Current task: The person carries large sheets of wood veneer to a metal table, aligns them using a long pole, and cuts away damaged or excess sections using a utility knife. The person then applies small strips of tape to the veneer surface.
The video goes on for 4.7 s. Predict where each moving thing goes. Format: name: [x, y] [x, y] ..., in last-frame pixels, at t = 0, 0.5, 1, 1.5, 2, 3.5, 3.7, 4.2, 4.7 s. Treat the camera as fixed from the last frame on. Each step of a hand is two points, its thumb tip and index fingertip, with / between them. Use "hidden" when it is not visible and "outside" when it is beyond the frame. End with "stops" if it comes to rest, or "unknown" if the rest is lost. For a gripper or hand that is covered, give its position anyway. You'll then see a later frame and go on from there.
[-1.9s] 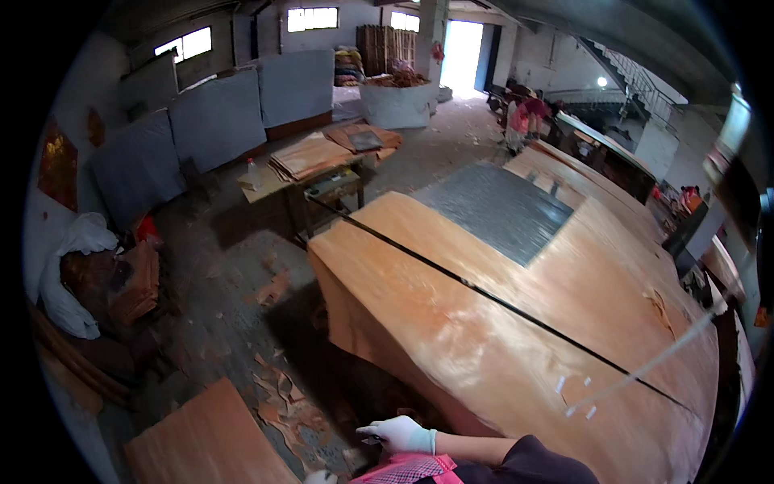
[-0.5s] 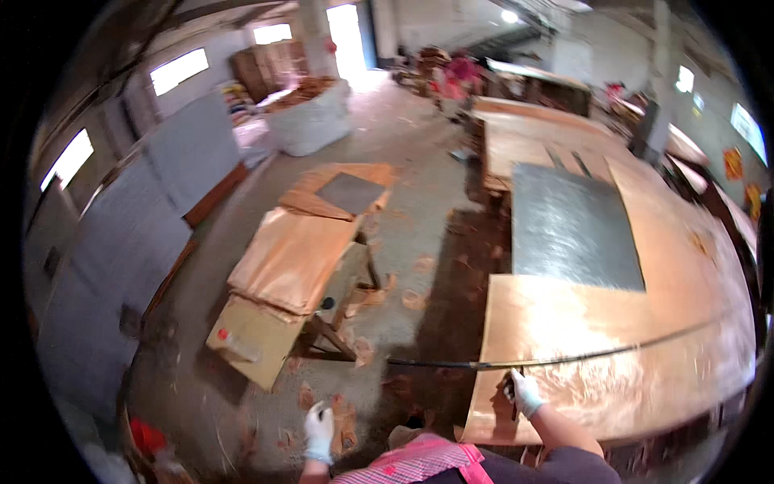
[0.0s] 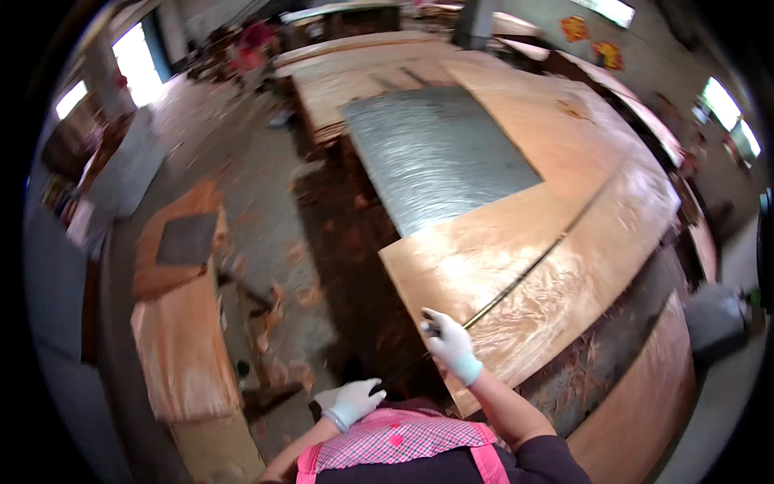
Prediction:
long black pole: [556, 242] [576, 236] [594, 258] [427, 371] [428, 394] outside hidden hidden hidden
utility knife: [431, 327] [427, 280] [525, 381] [476, 451] [462, 397] outside outside hidden hidden
large wood veneer sheet: [544, 254] [561, 246] [575, 274] [594, 305] [603, 301] [628, 405] [633, 423] [634, 456] [628, 464]
left hand: [385, 393]/[380, 382] [369, 372]/[363, 372] [424, 389]/[416, 403] [432, 393]/[426, 406] [416, 420]/[412, 423] [489, 447]/[503, 443] [486, 439]/[500, 436] [507, 463]/[511, 463] outside
right hand: [423, 325]/[428, 310] [411, 269]/[415, 240] [541, 368]/[542, 369] [498, 445]/[494, 445] [456, 389]/[472, 389] outside outside unknown

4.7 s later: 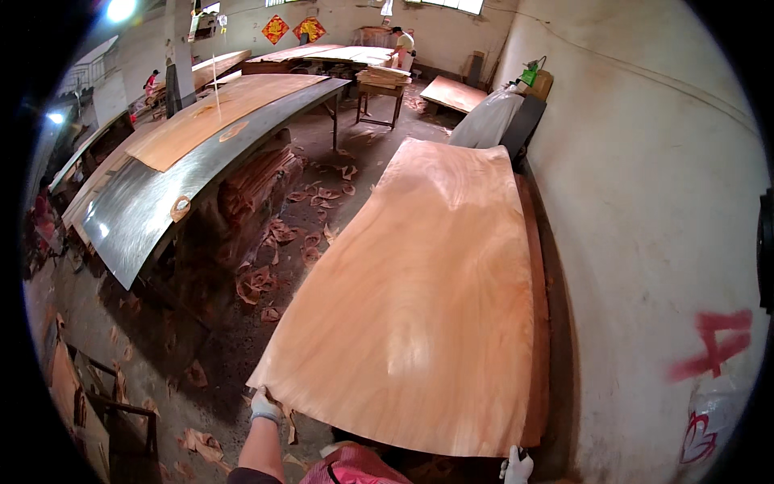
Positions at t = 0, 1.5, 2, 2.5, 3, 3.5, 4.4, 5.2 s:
long black pole: hidden [492, 471] [490, 480] [484, 478] [478, 477] [557, 357] [460, 281] [346, 196]
utility knife: hidden [496, 453] [492, 463] [482, 467] hidden hidden hidden hidden
large wood veneer sheet: [423, 278] [413, 337] [409, 345] [416, 335] [442, 314] [463, 325] [437, 263] [437, 263]
left hand: [264, 384]/[268, 381] [329, 416]/[330, 418] [319, 422]/[319, 423] [404, 432]/[400, 418] [410, 434]/[408, 422] [407, 434]/[404, 420] [315, 474]/[310, 469] [204, 443]/[207, 445]
right hand: [516, 448]/[514, 457] [500, 438]/[498, 447] [498, 447]/[495, 452] [495, 453]/[489, 456] [475, 480]/outside [546, 479]/outside [455, 413]/[444, 426] [322, 358]/[320, 370]

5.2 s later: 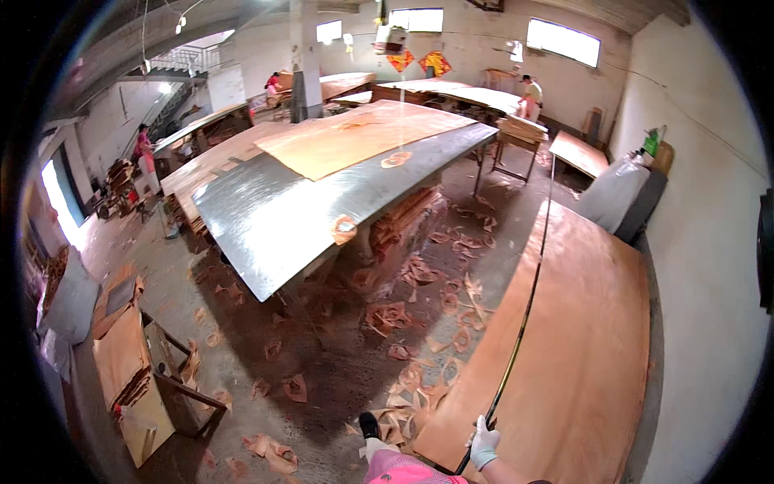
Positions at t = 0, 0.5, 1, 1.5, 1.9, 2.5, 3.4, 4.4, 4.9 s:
long black pole: [538, 266] [385, 200] [342, 175] [326, 149] [301, 153] [277, 166] [276, 160] [320, 171] [319, 194]
utility knife: hidden [373, 314] [350, 264] [382, 224] [335, 196] [323, 184] [319, 148] [459, 282] [413, 396]
large wood veneer sheet: [357, 133] [357, 133] [357, 133] [357, 133] [357, 133] [341, 142] [344, 134] [364, 174] [364, 202]
left hand: [297, 471]/[298, 472] [314, 348]/[317, 347] [288, 321]/[286, 333] [286, 278]/[284, 287] [294, 265]/[295, 273] [302, 264]/[305, 271] [304, 274]/[305, 281] [282, 276]/[286, 288] [247, 340]/[245, 355]
right hand: [481, 416]/[474, 426] [377, 289]/[373, 301] [345, 267]/[345, 271] [377, 229]/[376, 233] [335, 198]/[335, 203] [321, 183]/[322, 175] [311, 151]/[310, 155] [453, 284]/[452, 285] [405, 395]/[404, 400]

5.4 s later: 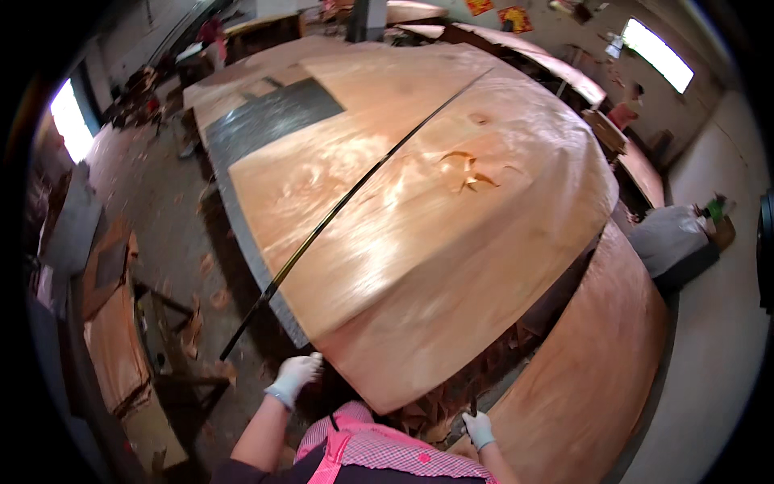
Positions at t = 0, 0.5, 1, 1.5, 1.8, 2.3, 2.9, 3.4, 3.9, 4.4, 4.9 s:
utility knife: [473, 409] [457, 381] [508, 338] [561, 297] [561, 273] [557, 217] [565, 187] [562, 176] [564, 176] [573, 186] [536, 157]
large wood veneer sheet: [417, 212] [426, 191] [459, 153] [467, 142] [467, 142] [467, 142] [481, 157] [476, 157] [480, 154] [483, 161] [476, 166]
veneer piece with curved cutouts: [478, 172] [478, 172] [478, 172] [484, 181] [471, 179] [482, 172] [502, 128] stops
left hand: [315, 360]/[316, 361] [333, 356]/[332, 360] [427, 275]/[431, 276] [455, 161]/[449, 158] [457, 163]/[450, 157] [464, 156]/[451, 140] [505, 181]/[495, 180] [497, 227]/[502, 235] [494, 228]/[499, 234] [498, 242]/[503, 245] [506, 180]/[488, 172]
right hand: [463, 412]/[461, 418] [451, 386]/[457, 393] [500, 334]/[494, 347] [557, 297]/[552, 304] [557, 272]/[554, 275] [554, 218]/[550, 220] [563, 182]/[558, 187] [558, 171]/[557, 183] [559, 174]/[561, 182] [567, 184]/[569, 192] [529, 152]/[528, 157]

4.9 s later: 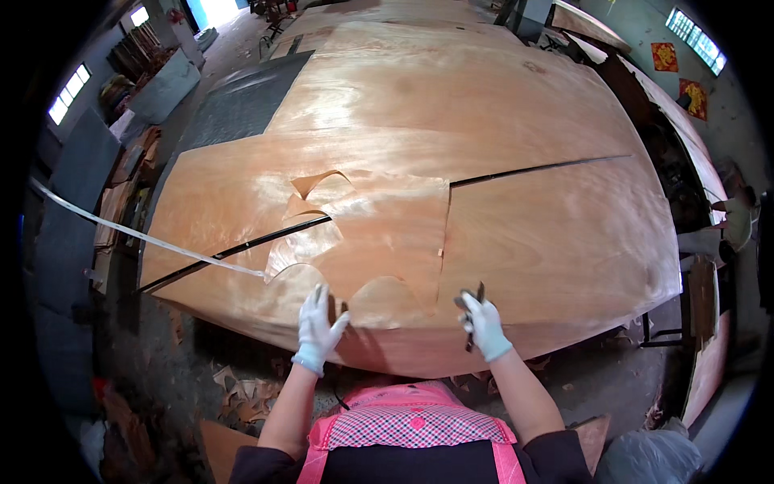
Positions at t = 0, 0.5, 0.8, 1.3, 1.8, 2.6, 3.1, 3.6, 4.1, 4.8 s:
utility knife: [476, 309] [451, 207] [495, 209] [486, 261] [423, 260] [462, 269] [407, 239] [432, 228] [482, 286] [472, 146]
veneer piece with curved cutouts: [381, 236] [380, 232] [396, 197] [409, 232] [406, 222] [406, 222] [406, 222] [406, 222] [406, 222] [422, 174]
left hand: [346, 314]/[324, 287] [348, 287]/[346, 264] [357, 260]/[368, 234] [393, 259]/[387, 247] [388, 256]/[372, 235] [401, 254]/[378, 237] [401, 253]/[366, 234] [408, 257]/[408, 233] [405, 262]/[411, 238] [399, 264]/[399, 254]
right hand: [467, 293]/[463, 298] [432, 215]/[438, 222] [477, 210]/[482, 219] [470, 264]/[473, 272] [423, 271]/[420, 262] [484, 265]/[452, 260] [420, 234]/[397, 234] [454, 224]/[424, 222] [491, 302]/[486, 271] [462, 150]/[469, 155]

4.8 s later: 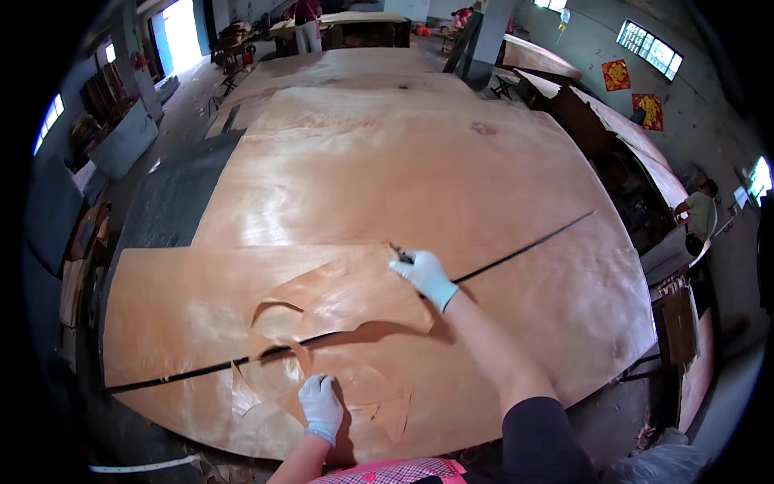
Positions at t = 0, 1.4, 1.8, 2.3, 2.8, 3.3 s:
utility knife: [403, 257] [372, 393] [371, 387] [368, 383] [192, 430] [240, 452]
veneer piece with curved cutouts: [351, 290] [470, 144] stops
jagged veneer offcut: [284, 393] [298, 399] [282, 401] [296, 449] hidden hidden
oval veneer patch: [360, 385] [360, 385] [335, 389] [342, 390] [328, 418] [308, 455]
long white perforated tape: [145, 466] [145, 466] [145, 466] [145, 466] [145, 466] [114, 345]
left hand: [333, 392]/[332, 382] [340, 389]/[338, 376] [336, 422]/[312, 398] [307, 468]/[307, 467] outside/[263, 476] outside/[211, 480]
right hand: [390, 266]/[400, 266] [380, 398]/[355, 386] [377, 389]/[360, 380] [372, 386]/[362, 380] [196, 440]/[175, 421] [229, 460]/[230, 453]

